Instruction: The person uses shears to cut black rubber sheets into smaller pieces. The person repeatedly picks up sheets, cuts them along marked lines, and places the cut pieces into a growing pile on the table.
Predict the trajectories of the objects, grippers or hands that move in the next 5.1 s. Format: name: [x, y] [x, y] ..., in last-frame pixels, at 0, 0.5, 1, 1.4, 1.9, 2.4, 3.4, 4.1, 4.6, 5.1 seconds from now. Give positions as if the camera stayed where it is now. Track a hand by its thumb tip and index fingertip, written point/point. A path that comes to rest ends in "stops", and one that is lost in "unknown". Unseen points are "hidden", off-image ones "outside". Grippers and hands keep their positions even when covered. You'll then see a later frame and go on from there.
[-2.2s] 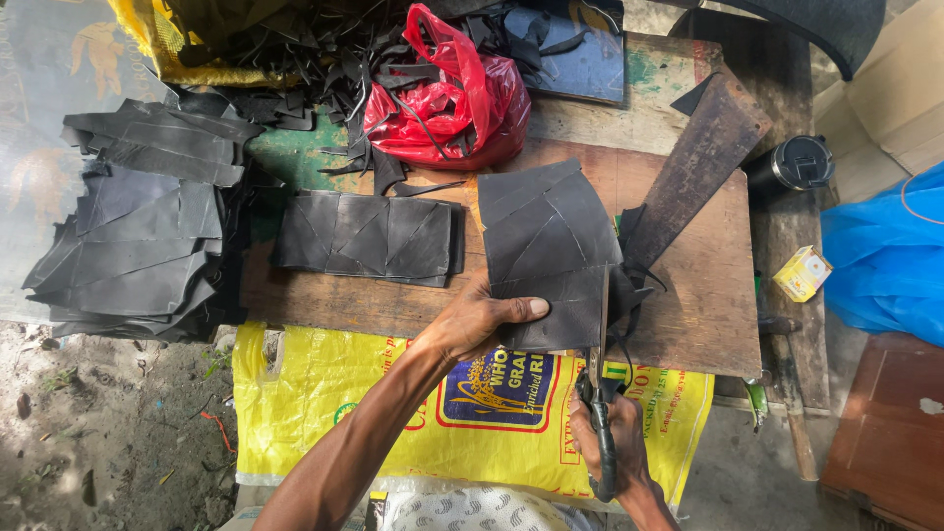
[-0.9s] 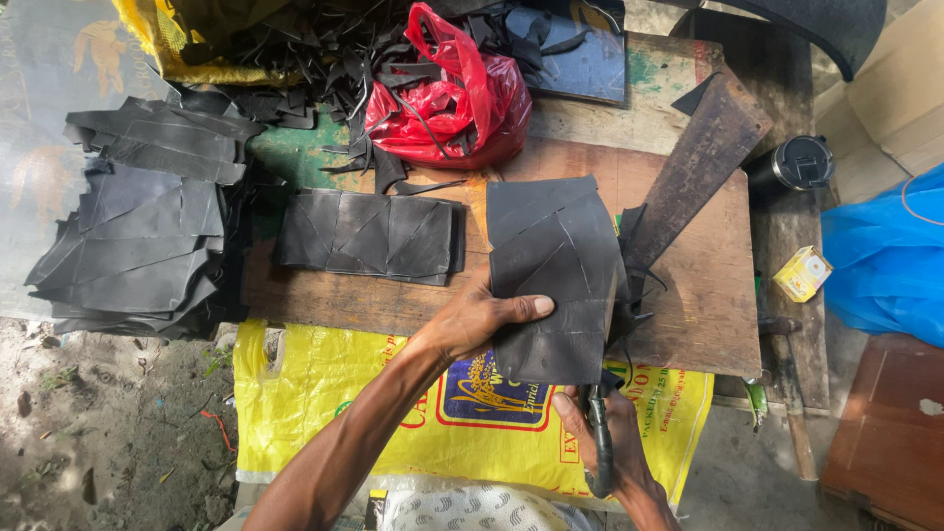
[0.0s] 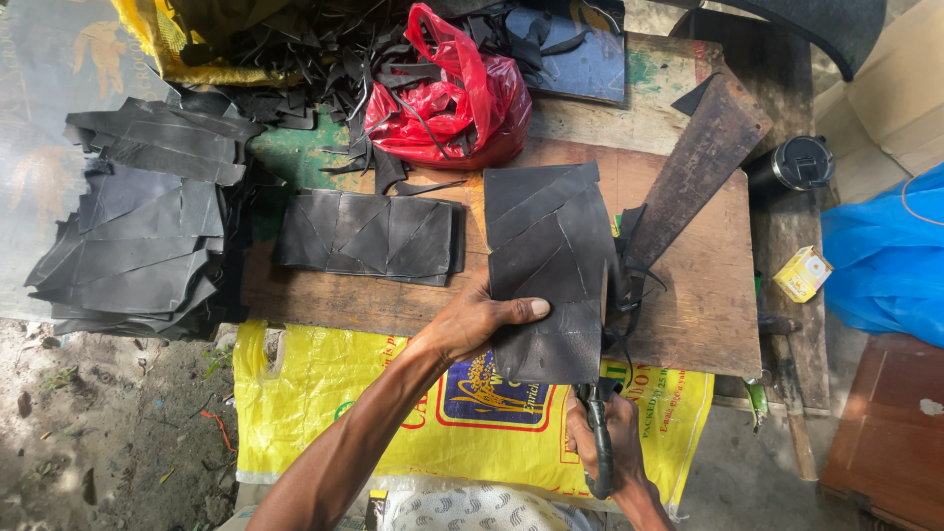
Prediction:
large black-handled shears: [599, 386] [603, 387] [603, 389] [601, 389] [593, 387] [608, 379] [603, 385] [600, 385] [613, 371] [610, 372]
rectangular black rubber sheet: [546, 274] [555, 282] [554, 284] [551, 287] [544, 279] [549, 318] [548, 319] [543, 320] [556, 353] [553, 353]
left hand: [545, 309]/[554, 271] [548, 316]/[557, 267] [547, 320]/[556, 270] [545, 322]/[551, 276] [527, 297]/[518, 269] [542, 328]/[549, 284] [540, 321]/[550, 291] [532, 303]/[545, 297] [546, 341]/[556, 310] [540, 342]/[551, 299]
right hand: [569, 402]/[568, 420] [563, 393]/[573, 409] [575, 410]/[576, 420] [574, 412]/[575, 427] [563, 407]/[574, 434] [573, 406]/[570, 399] [571, 414]/[570, 422] [572, 420]/[570, 430] [579, 394]/[567, 390] [572, 403]/[567, 394]

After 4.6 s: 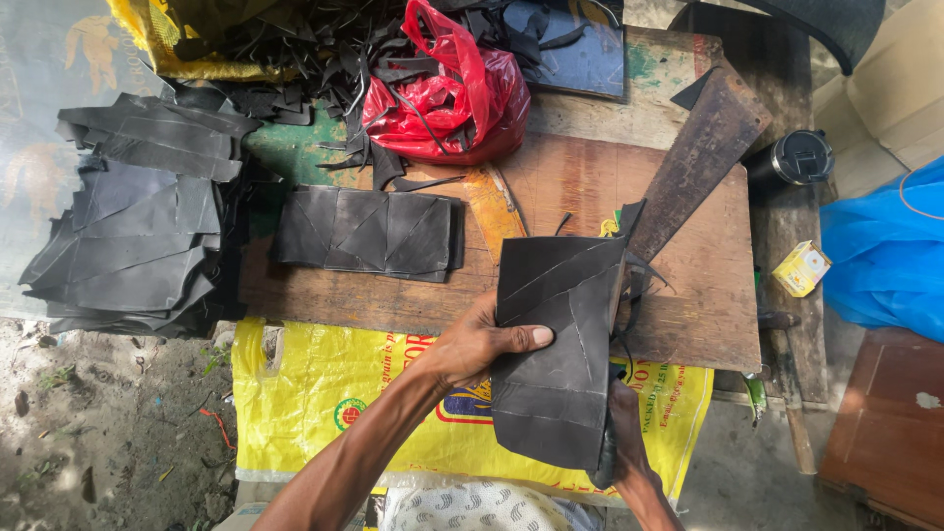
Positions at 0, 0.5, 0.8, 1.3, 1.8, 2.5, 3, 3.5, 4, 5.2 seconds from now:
large black-handled shears: [614, 369] [611, 369] [609, 369] [610, 367] [606, 363] [603, 361] [601, 344] [610, 359] [646, 348] [688, 317]
rectangular black rubber sheet: [556, 351] [554, 351] [552, 353] [553, 363] [548, 366] [541, 369] [479, 281] [374, 235] stops
thin black rubber strip: hidden hidden hidden hidden hidden hidden [591, 238] [591, 238] [591, 238] [575, 251]
left hand: [546, 339]/[556, 307] [540, 340]/[552, 296] [540, 340]/[549, 292] [546, 345]/[559, 310] [539, 344]/[554, 309] [534, 347]/[552, 317] [462, 275]/[452, 252] [365, 259]/[362, 251] [591, 306]/[570, 280] [593, 276]/[588, 283]
right hand: [579, 391]/[567, 387] [573, 400]/[568, 391] [566, 410]/[566, 405] [586, 385]/[568, 381] [573, 397]/[564, 390] [572, 391]/[565, 382] [574, 366]/[579, 392] [584, 380]/[587, 407] [605, 362]/[604, 378] [620, 324]/[621, 341]

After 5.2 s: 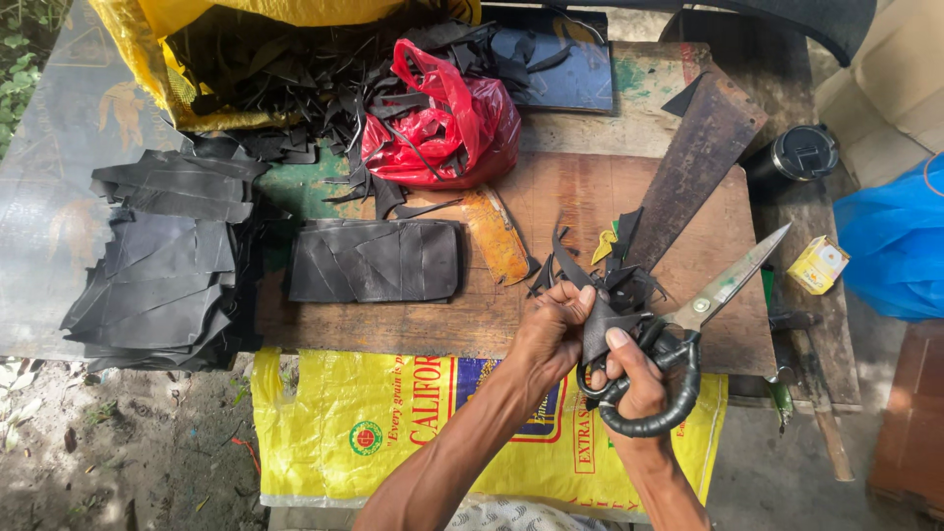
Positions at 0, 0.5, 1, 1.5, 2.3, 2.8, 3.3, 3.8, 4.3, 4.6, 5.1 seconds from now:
large black-handled shears: [686, 324] [676, 324] [711, 380] [620, 311] [602, 346] [597, 343] [592, 340] [559, 341] [567, 344] [567, 350] [647, 349]
stack of jagged black rubber sheets: [165, 263] [165, 263] [165, 263] [165, 263] [165, 263] [165, 263] [165, 263] [123, 254] [186, 271] [192, 267] [202, 176]
jagged black rubber sheet with pointed end: [167, 246] [167, 246] [167, 246] [167, 246] [167, 246] [167, 246] [167, 246] [102, 216] [173, 257] [178, 255] [193, 157]
thin black rubber strip: [569, 265] [538, 252] [417, 169] hidden hidden hidden hidden hidden hidden hidden hidden
triangular black rubber offcut: [602, 324] [593, 325] [618, 370] [560, 332] [436, 87] [436, 87] [436, 87] [436, 87] hidden hidden hidden
left hand: [590, 288]/[586, 296] [567, 269]/[568, 273] [472, 210]/[470, 220] [513, 309]/[503, 281] [352, 301]/[286, 258] [191, 271]/[115, 246] [199, 257]/[97, 213] [90, 233]/[72, 208] [165, 265]/[149, 280] [167, 269]/[146, 285] [183, 199]/[174, 144]
right hand: [618, 336]/[620, 353] [614, 342]/[618, 360] [638, 384]/[640, 395] [571, 344]/[581, 357] [563, 374]/[567, 377] [563, 378]/[570, 374] [561, 373]/[568, 370] [527, 375]/[533, 372] [534, 374]/[547, 374] [539, 382]/[547, 379] [609, 371]/[615, 395]

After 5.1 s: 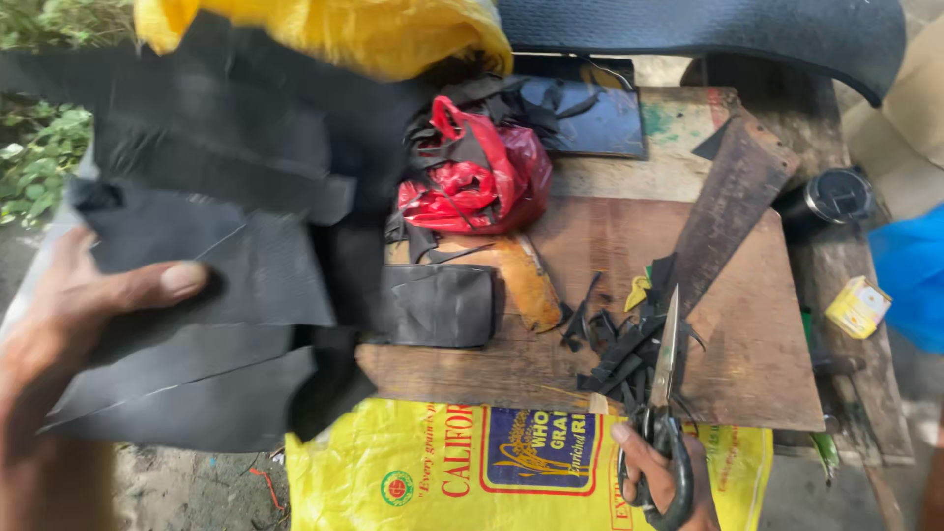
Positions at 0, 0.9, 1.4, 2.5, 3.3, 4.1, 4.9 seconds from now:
large black-handled shears: [659, 407] [681, 392] [676, 390] [675, 395] [643, 446] [658, 475] [647, 479]
stack of jagged black rubber sheets: [221, 258] [629, 190] [616, 188] stops
jagged black rubber sheet with pointed end: [214, 243] [627, 176] [633, 175] [562, 309] [589, 339] [607, 353] [591, 337]
left hand: [202, 281]/[197, 223] [591, 215]/[555, 162] [591, 226]/[576, 176] [562, 352]/[571, 302] [570, 383]/[590, 334] [536, 299]/[582, 310] [575, 367]/[586, 328]
right hand: [621, 430]/[628, 456] [638, 408]/[641, 428] [634, 405]/[632, 424] [628, 412]/[629, 431] [604, 468]/[608, 470] [628, 494]/[626, 510] [610, 488]/[613, 491]

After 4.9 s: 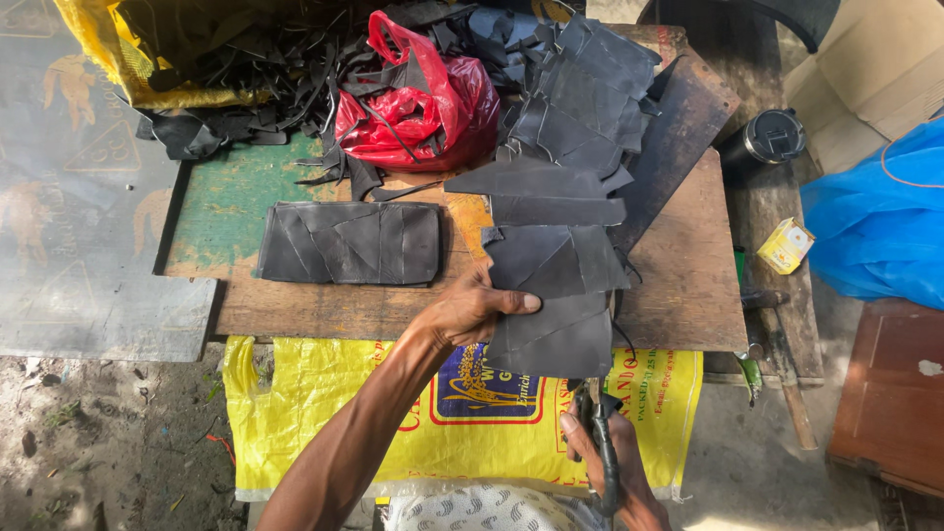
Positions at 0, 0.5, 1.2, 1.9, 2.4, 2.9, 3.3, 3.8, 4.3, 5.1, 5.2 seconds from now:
large black-handled shears: [600, 409] [605, 391] [604, 392] [607, 395] [595, 398] [603, 389] [601, 392] [609, 385] [611, 380] stops
jagged black rubber sheet with pointed end: [549, 271] [550, 292] [548, 289] [548, 291] [537, 288] [545, 310] [541, 315] [547, 337] [552, 342] [556, 364] [555, 366]
left hand: [533, 303]/[544, 265] [537, 324]/[547, 286] [533, 322]/[549, 288] [533, 328]/[547, 287] [528, 299]/[534, 283] [536, 320]/[544, 302] [529, 292]/[535, 280] [537, 312]/[542, 301] [537, 320]/[543, 301] [545, 330]/[552, 311] [546, 331]/[553, 312]
right hand: [565, 419]/[568, 421] [568, 396]/[572, 412] [563, 400]/[576, 416] [571, 403]/[573, 430] [558, 410]/[565, 434] [572, 413]/[570, 422] [571, 420]/[575, 433] [590, 398]/[575, 406] [598, 387]/[577, 388] stops

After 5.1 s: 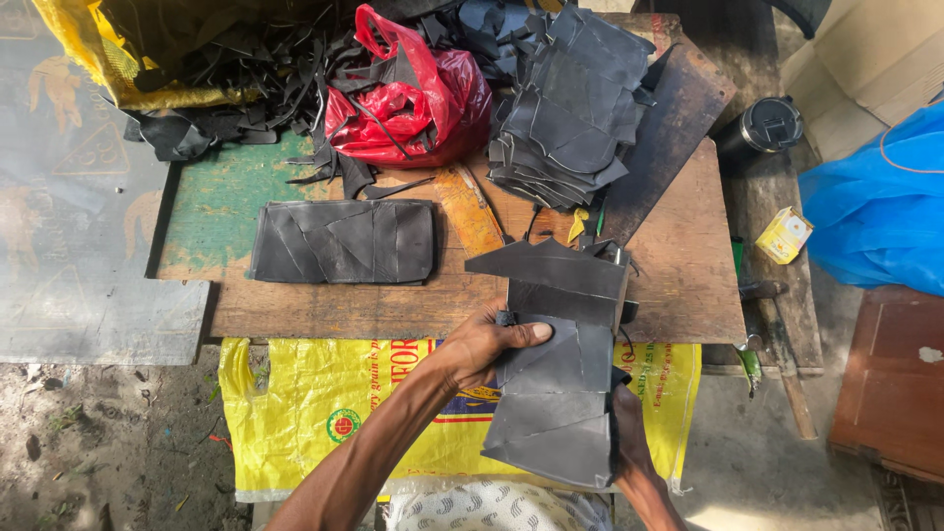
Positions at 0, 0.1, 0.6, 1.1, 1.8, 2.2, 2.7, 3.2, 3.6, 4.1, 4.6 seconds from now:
large black-handled shears: [617, 375] [616, 375] [618, 382] [642, 309] [659, 354] [614, 375] [600, 380] [597, 373] [578, 359] stops
jagged black rubber sheet with pointed end: [555, 361] [553, 363] [555, 375] [546, 299] [549, 283] [535, 255] [539, 233] [537, 251] [527, 260] [518, 270] [521, 273]
left hand: [542, 328]/[550, 309] [543, 329]/[550, 309] [545, 341]/[551, 320] [537, 281]/[535, 216] [570, 326]/[563, 304] [557, 274]/[547, 261] [528, 298]/[544, 249] [537, 283]/[530, 245] [558, 285]/[539, 265] [560, 287]/[539, 268] [565, 289]/[549, 274]
right hand: [593, 387]/[581, 387] [594, 387]/[581, 385] [599, 389]/[586, 400] [595, 328]/[602, 343] [592, 383]/[591, 377] [570, 403]/[568, 388] [564, 407]/[567, 399] [560, 399]/[561, 394] [544, 390]/[554, 392] [551, 395]/[558, 385] [561, 391]/[564, 400]

